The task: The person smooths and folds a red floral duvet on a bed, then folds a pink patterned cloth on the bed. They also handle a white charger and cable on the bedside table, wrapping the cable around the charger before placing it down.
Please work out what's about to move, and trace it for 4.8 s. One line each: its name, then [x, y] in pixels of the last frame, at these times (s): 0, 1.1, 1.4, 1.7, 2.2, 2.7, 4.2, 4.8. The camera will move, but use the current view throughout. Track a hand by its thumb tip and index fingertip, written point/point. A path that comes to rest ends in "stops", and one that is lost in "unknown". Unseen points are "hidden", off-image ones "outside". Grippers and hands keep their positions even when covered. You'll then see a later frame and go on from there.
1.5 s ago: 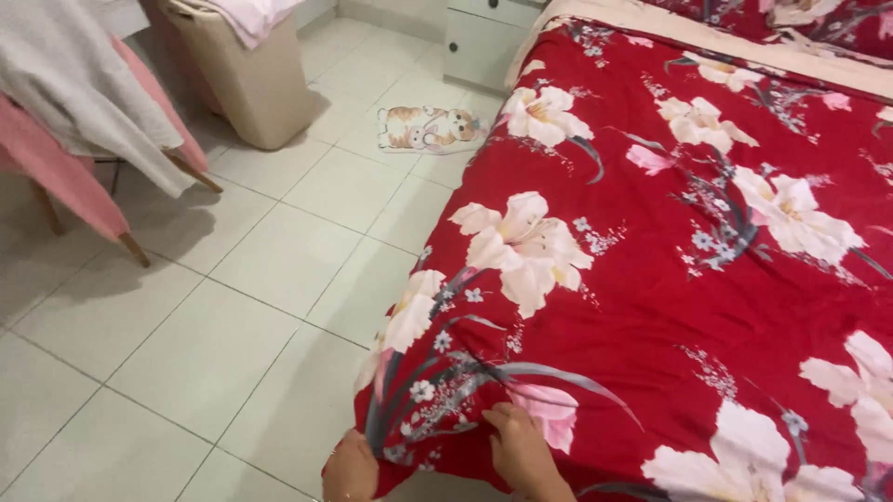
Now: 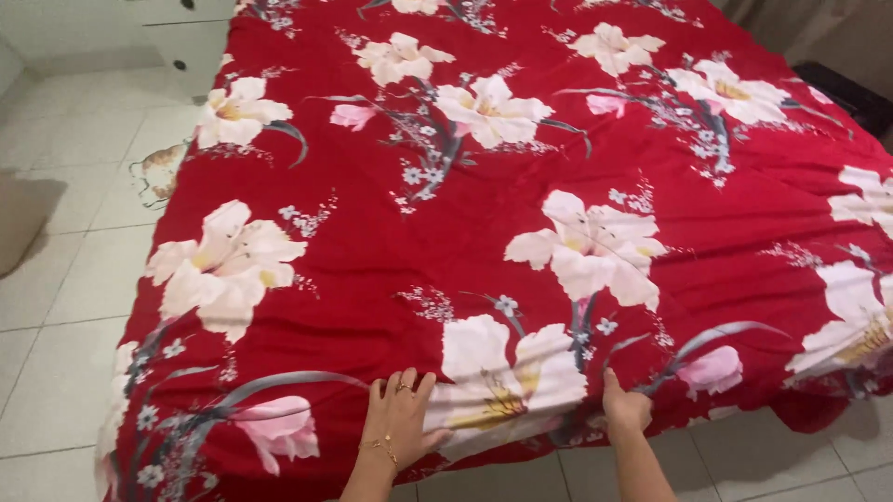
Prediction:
red floral duvet: [488, 223] [505, 221] [497, 210] [492, 200] [553, 155] stops
left hand: [451, 433]/[430, 381] [409, 384]/[403, 367] [404, 390]/[398, 368] [377, 368]/[372, 349] [249, 277]/[247, 257] [61, 194]/[95, 200] outside outside
right hand: [608, 371]/[633, 403] [667, 396]/[657, 417] [647, 402]/[653, 405] [595, 380]/[628, 359] [438, 289]/[455, 254] [226, 204]/[219, 149] outside outside

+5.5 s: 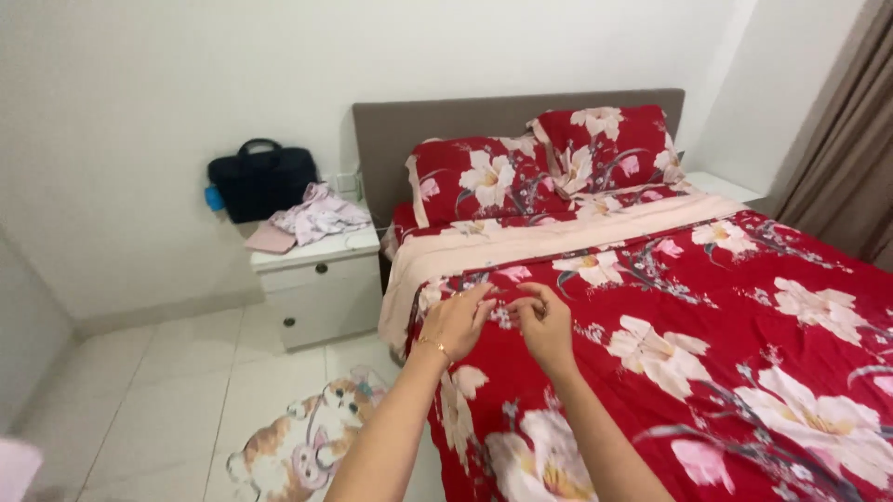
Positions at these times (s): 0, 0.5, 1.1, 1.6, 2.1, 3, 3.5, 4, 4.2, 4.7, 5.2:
left hand: [492, 303]/[494, 289] [477, 250]/[480, 245] [466, 193]/[469, 189] [454, 161]/[457, 160] [457, 162]/[459, 163] [466, 151]/[466, 145] [474, 141]/[465, 149] [466, 125]/[461, 136] [465, 129]/[461, 135] [458, 141]/[458, 132] [454, 202]/[464, 192]
right hand: [525, 306]/[519, 286] [488, 246]/[492, 230] [478, 196]/[481, 183] [471, 167]/[475, 159] [484, 161]/[487, 158] [494, 170]/[502, 172] [490, 201]/[497, 216] [487, 188]/[490, 202] [487, 203]/[491, 213] [477, 189]/[486, 196] [483, 222]/[495, 224]

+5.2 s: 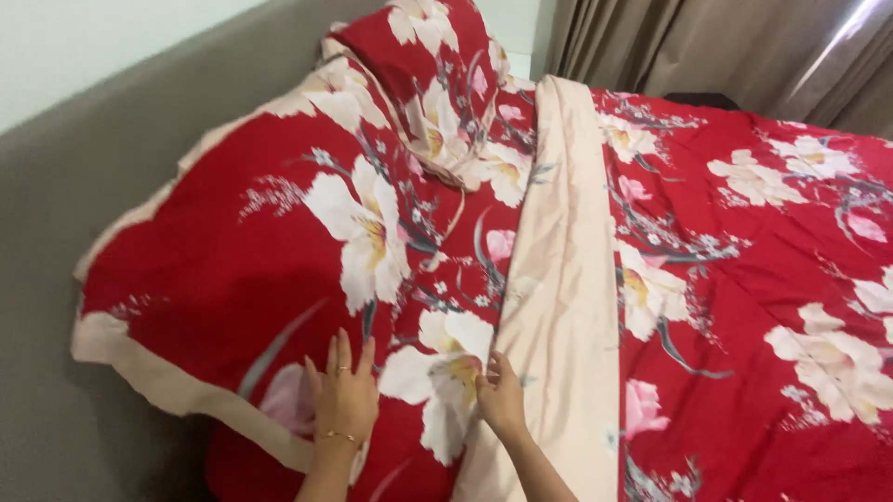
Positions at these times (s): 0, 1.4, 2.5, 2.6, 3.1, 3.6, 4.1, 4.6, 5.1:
red floral duvet: [712, 286] [835, 459] outside outside outside outside stops
left hand: [373, 380]/[370, 339] outside outside outside outside outside outside outside outside
right hand: [480, 375]/[490, 352] outside outside outside outside outside outside outside outside

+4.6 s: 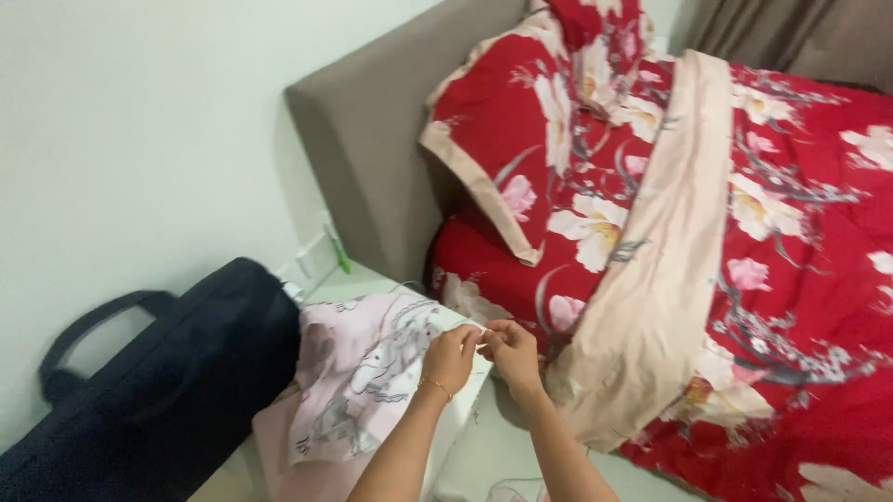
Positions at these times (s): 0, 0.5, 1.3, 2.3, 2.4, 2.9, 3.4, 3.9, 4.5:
white charger with cable: [290, 291] [290, 291] [290, 291] [289, 301] [288, 302] [300, 296] [321, 300] [330, 236] [360, 201]
left hand: [478, 332]/[482, 336] [366, 310]/[370, 303] [319, 298]/[309, 291] [305, 267]/[305, 262] [302, 275]/[300, 268] [288, 291]/[285, 273] [291, 286]/[286, 271] [367, 286]/[360, 293] [340, 212]/[339, 219]
right hand: [487, 333]/[485, 325] [396, 310]/[392, 305] [334, 292]/[331, 293] [304, 310]/[308, 311] [294, 305]/[297, 309] [287, 303]/[304, 291] [322, 300]/[331, 295] [331, 239]/[334, 239] [364, 211]/[359, 198]

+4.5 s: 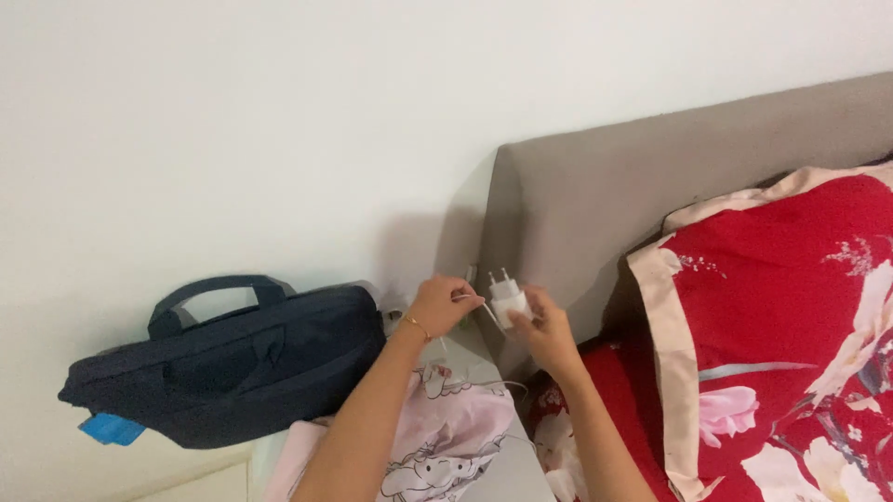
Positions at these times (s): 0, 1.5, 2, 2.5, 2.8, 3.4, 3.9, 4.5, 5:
white charger with cable: [508, 301] [535, 265] [493, 324] [499, 318] [498, 307] [523, 280] [525, 280] [533, 281] [526, 279]
left hand: [479, 300]/[475, 303] [489, 304]/[485, 313] [486, 273]/[482, 277] [490, 257]/[478, 275] [497, 257]/[487, 280] [467, 290]/[467, 303] [484, 310]/[469, 312] [469, 280]/[477, 288] [470, 280]/[467, 301]
right hand: [505, 316]/[510, 294] [524, 278]/[546, 269] [492, 335]/[488, 315] [504, 328]/[500, 310] [504, 320]/[498, 298] [526, 291]/[532, 279] [526, 291]/[533, 277] [530, 288]/[542, 277] [525, 290]/[533, 278]

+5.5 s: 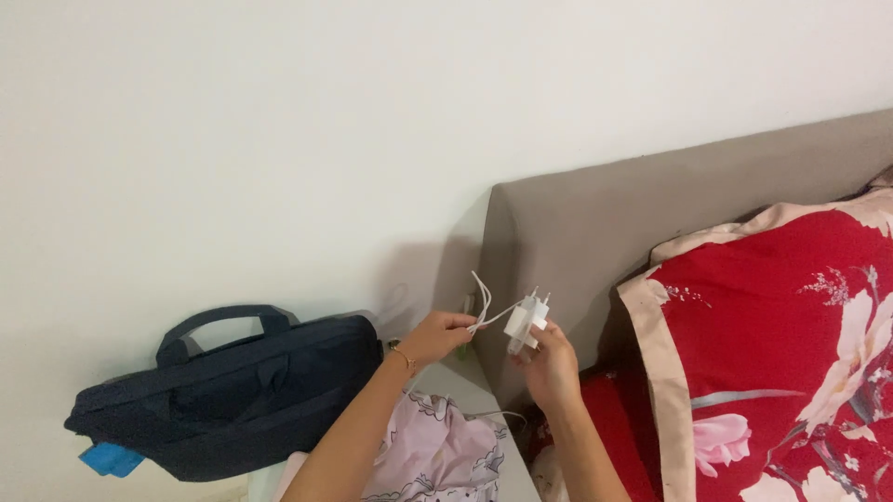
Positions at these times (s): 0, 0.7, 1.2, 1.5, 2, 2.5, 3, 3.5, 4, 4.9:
white charger with cable: [526, 321] [505, 334] [498, 351] [505, 350] [501, 367] [516, 380] [490, 375] [507, 364] [542, 379] [495, 383]
left hand: [469, 336]/[481, 329] [477, 350]/[487, 341] [472, 367]/[475, 355] [459, 362]/[461, 349] [417, 359]/[420, 358] [439, 370]/[442, 366] [457, 376]/[450, 356] [464, 380]/[448, 361] [432, 363]/[442, 369] [441, 386]/[415, 368]
right hand: [528, 324]/[530, 316] [475, 337]/[513, 321] [469, 358]/[506, 345] [475, 360]/[504, 350] [483, 376]/[491, 368] [497, 382]/[513, 375] [469, 385]/[480, 371] [475, 370]/[495, 359] [519, 374]/[541, 374] [498, 367]/[491, 368]

